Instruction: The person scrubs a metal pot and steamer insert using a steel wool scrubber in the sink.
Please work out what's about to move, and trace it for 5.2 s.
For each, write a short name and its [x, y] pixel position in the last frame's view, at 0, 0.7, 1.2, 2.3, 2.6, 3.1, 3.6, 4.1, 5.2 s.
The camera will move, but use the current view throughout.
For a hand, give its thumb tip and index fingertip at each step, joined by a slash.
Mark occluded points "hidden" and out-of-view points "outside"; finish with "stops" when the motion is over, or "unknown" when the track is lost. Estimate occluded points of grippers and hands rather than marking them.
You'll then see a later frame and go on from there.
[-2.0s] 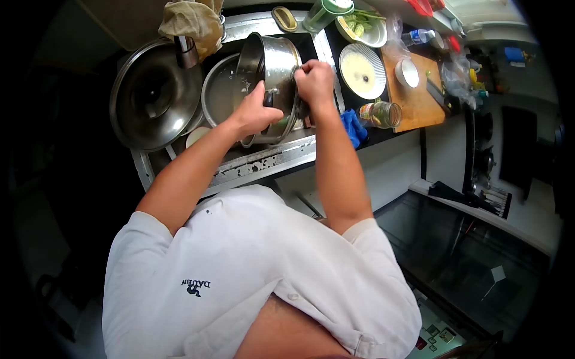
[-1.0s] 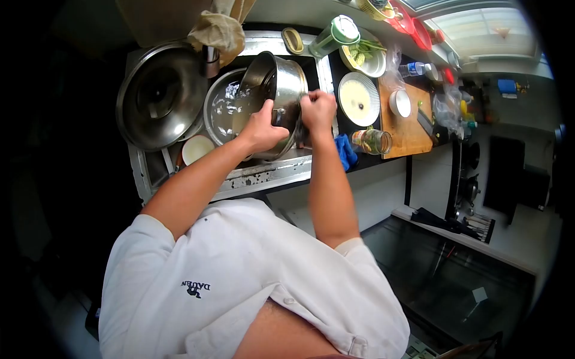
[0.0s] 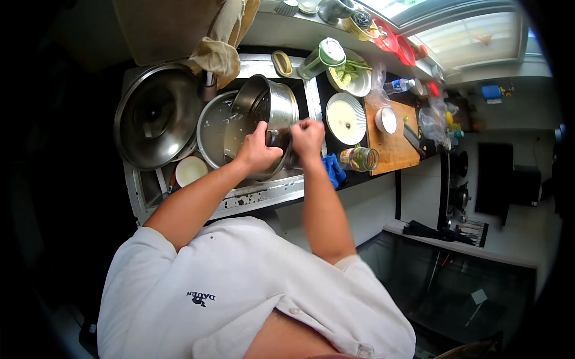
stainless steel steamer pot: [263, 124] [257, 121] [257, 121] [260, 122] [263, 121] [272, 125] [272, 132] [249, 131] [247, 129]
steel wool scrubber: [293, 151] [298, 119] [299, 115] [301, 111] [305, 132] [304, 165] [306, 178] [289, 173] [285, 167]
left hand: [276, 148]/[267, 132] [277, 149]/[268, 131] [276, 147]/[268, 129] [280, 148]/[272, 132] [296, 133]/[288, 113] [273, 176]/[273, 146] [279, 196]/[276, 160] [281, 157]/[283, 142] [276, 159]/[279, 147]
right hand: [296, 125]/[297, 126] [296, 94]/[297, 98] [297, 92]/[298, 97] [294, 92]/[300, 93] [299, 110]/[302, 112] [306, 136]/[309, 138] [310, 151]/[312, 155] [290, 148]/[295, 151] [289, 146]/[292, 147]

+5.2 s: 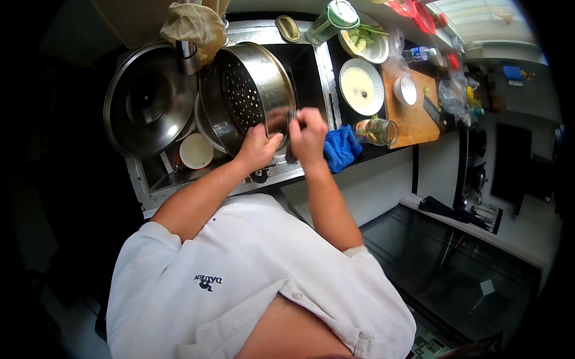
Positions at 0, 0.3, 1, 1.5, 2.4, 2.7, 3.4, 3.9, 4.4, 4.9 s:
stainless steel steamer pot: [247, 102] [246, 102] [246, 102] [245, 102] [246, 101] [244, 103] [251, 101] [261, 107] [259, 118] [260, 120]
steel wool scrubber: [292, 144] [291, 139] [291, 145] [291, 144] [296, 144] [296, 112] [282, 135] [288, 131] stops
left hand: [282, 135]/[285, 120] [279, 135]/[279, 124] [279, 136]/[280, 123] [279, 136]/[277, 124] [277, 136]/[275, 124] [278, 137]/[275, 128] [289, 157]/[279, 116] [283, 147]/[282, 125] stops
right hand: [296, 119]/[299, 121] [293, 112]/[297, 115] [294, 116]/[297, 118] [295, 117]/[297, 117] [289, 119]/[294, 124] [283, 85]/[288, 87] [282, 117]/[287, 113] [441, 213]/[421, 183] [429, 357]/[429, 351] [424, 357]/[428, 352]

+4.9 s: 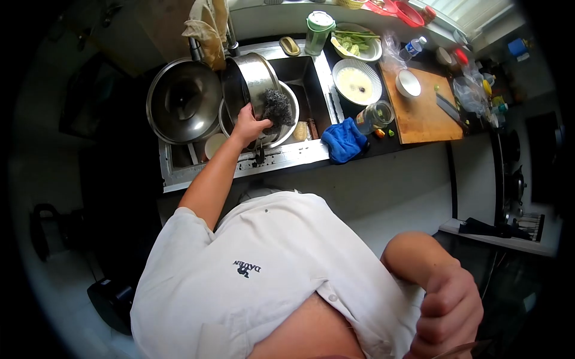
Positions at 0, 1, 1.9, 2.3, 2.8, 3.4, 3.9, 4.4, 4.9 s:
stainless steel steamer pot: [252, 99] [246, 86] stops
steel wool scrubber: [278, 109] [268, 97] [276, 90] [278, 79] [279, 76] [280, 79] [279, 78] [279, 75] [277, 73]
left hand: [271, 122]/[270, 104] [269, 122]/[271, 97] [265, 91]/[265, 74] [269, 90]/[266, 72] [271, 93]/[270, 75] [270, 92]/[269, 76] [272, 91]/[271, 74] [272, 94]/[272, 79] [272, 98]/[274, 83]
right hand: outside/[428, 350] [271, 102]/[276, 93] [276, 70]/[280, 73] [273, 59]/[276, 61] [272, 59]/[276, 60] [273, 62]/[278, 64] [274, 60]/[277, 62] [272, 59]/[275, 59] [270, 57]/[275, 58]

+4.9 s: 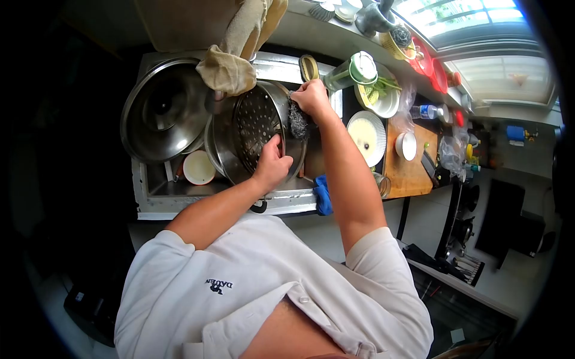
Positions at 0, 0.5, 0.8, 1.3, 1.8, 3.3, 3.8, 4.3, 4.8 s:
stainless steel steamer pot: [259, 136] [260, 135] [261, 134] [268, 136] [290, 144] [292, 140] [278, 134] [268, 133] [273, 135]
steel wool scrubber: [297, 120] [301, 127] [305, 177] [309, 161] [315, 185] [307, 177] [297, 162] [292, 156] [289, 188]
left hand: [290, 162]/[296, 142] [291, 161]/[296, 139] [288, 161]/[296, 137] [288, 157]/[291, 135] [311, 130]/[316, 136] [310, 160]/[300, 159] [287, 153]/[284, 152] [285, 149]/[271, 156] [289, 156]/[281, 159]
right hand: [295, 96]/[299, 99] [298, 101]/[301, 104] [305, 152]/[308, 157] [305, 135]/[310, 140] [324, 159]/[324, 162] [321, 156]/[320, 158] [307, 134]/[309, 138] [304, 128]/[304, 131] [303, 163]/[303, 167]

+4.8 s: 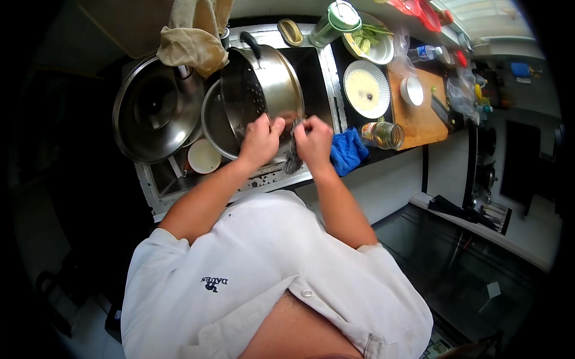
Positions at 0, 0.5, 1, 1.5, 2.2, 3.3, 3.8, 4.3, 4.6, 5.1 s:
steel wool scrubber: [293, 153] [289, 139] [298, 152] [296, 151] [296, 118] [299, 124] [296, 148] [296, 164] [303, 119] [302, 128]
left hand: [283, 118]/[277, 124] [274, 98]/[266, 99] [288, 88]/[266, 82] [290, 92]/[267, 85] [288, 90]/[265, 85] [290, 93]/[266, 88] [283, 86]/[263, 87] [289, 87]/[270, 85] [292, 91]/[272, 89] [290, 89]/[285, 91]
right hand: [301, 124]/[303, 128] [296, 110]/[299, 112] [305, 124]/[307, 128] [304, 124]/[307, 128] [297, 86]/[300, 88] [301, 92]/[304, 97] [302, 120]/[303, 123] [301, 144]/[303, 146] [303, 89]/[305, 91] [307, 100]/[310, 103]

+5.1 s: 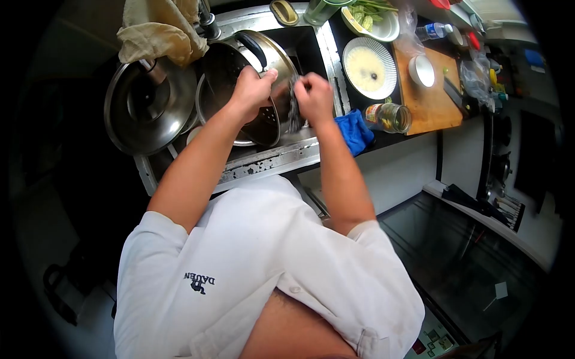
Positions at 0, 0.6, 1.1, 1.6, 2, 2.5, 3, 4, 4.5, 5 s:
steel wool scrubber: [294, 110] [295, 102] [294, 143] [293, 154] [312, 103] [290, 113] [291, 109] [292, 104] [295, 108] [300, 112]
left hand: [276, 70]/[273, 72] [281, 74]/[280, 74] [279, 74]/[278, 76] [280, 72]/[280, 75] [278, 71]/[270, 58] [273, 86]/[270, 58] [269, 88]/[275, 62] [272, 93]/[277, 67] [274, 97]/[279, 74] [274, 100]/[280, 79]
right hand: [298, 80]/[302, 84] [295, 69]/[298, 71] [301, 122]/[303, 123] [302, 126]/[304, 127] [325, 89]/[332, 79] [293, 92]/[297, 94] [293, 86]/[299, 91] [292, 75]/[296, 79] [293, 79]/[298, 83] [294, 80]/[300, 82]

